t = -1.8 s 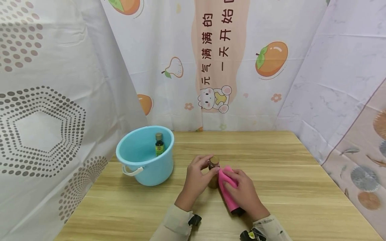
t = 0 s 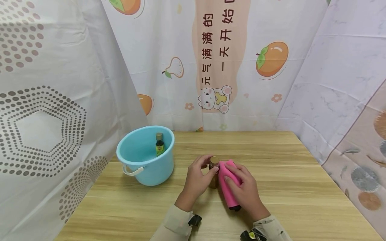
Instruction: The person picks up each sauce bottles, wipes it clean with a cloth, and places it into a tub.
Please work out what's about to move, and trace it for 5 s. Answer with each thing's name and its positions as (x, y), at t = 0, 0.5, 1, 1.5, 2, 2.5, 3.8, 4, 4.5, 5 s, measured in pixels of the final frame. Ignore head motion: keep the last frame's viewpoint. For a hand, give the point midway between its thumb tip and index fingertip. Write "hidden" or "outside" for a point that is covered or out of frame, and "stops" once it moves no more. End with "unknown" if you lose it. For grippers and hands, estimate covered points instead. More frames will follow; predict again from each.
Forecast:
pink cloth: (230, 185) (230, 188) (230, 191) (230, 192) (229, 193) (229, 191) (228, 187) (229, 187) (229, 191) (229, 192)
right hand: (225, 173) (223, 175) (223, 178) (223, 180) (222, 180) (222, 178) (223, 175) (222, 175) (222, 178) (222, 179)

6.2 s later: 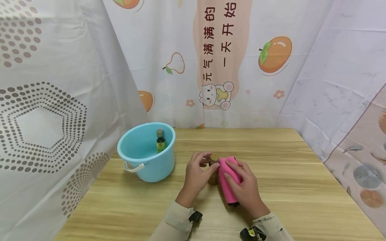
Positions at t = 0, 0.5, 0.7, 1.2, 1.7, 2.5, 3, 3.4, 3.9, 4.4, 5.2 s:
pink cloth: (229, 181) (229, 184) (229, 185) (230, 189) (230, 189) (229, 182) (229, 181) (229, 183) (230, 185) (230, 187) (230, 189)

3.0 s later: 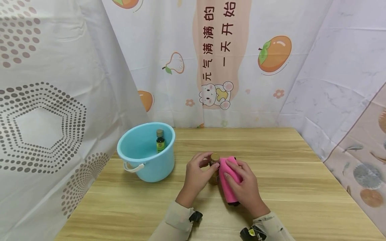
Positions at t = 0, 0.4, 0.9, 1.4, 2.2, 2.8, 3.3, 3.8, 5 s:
pink cloth: (229, 181) (229, 182) (230, 185) (230, 187) (230, 189) (230, 184) (230, 181) (230, 184) (231, 189)

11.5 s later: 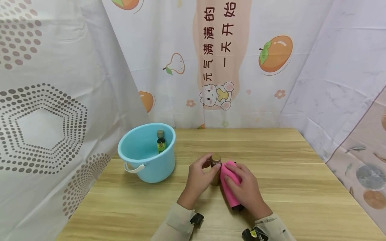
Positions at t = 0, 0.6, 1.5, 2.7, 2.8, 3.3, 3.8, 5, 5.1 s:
brown sauce bottle with gold cap: (215, 171) (216, 171) (216, 171) (204, 156) (202, 152) (184, 133) (167, 125) (155, 135) (155, 136)
left hand: (216, 160) (218, 161) (218, 161) (204, 142) (202, 138) (185, 118) (165, 107) (153, 121) (153, 122)
right hand: (225, 173) (228, 169) (224, 176) (222, 179) stops

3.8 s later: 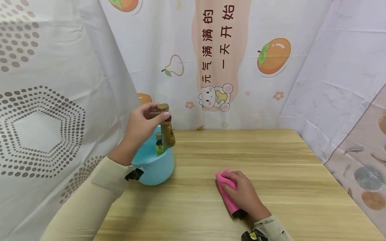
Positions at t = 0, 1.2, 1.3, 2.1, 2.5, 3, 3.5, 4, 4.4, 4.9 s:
brown sauce bottle with gold cap: (166, 127) (154, 137) (154, 138) (155, 147) (157, 149) (154, 151) (153, 153) stops
pink cloth: (229, 193) (228, 194) (229, 194) (230, 194) (229, 193) (229, 194) (229, 194) (229, 195) (242, 188) (267, 179)
left hand: (164, 109) (152, 123) (152, 124) (150, 137) (153, 140) (150, 142) (147, 146) (145, 146) (145, 137) (158, 128)
right hand: (221, 182) (221, 182) (221, 182) (222, 182) (222, 182) (221, 182) (221, 183) (222, 183) (237, 174) (261, 168)

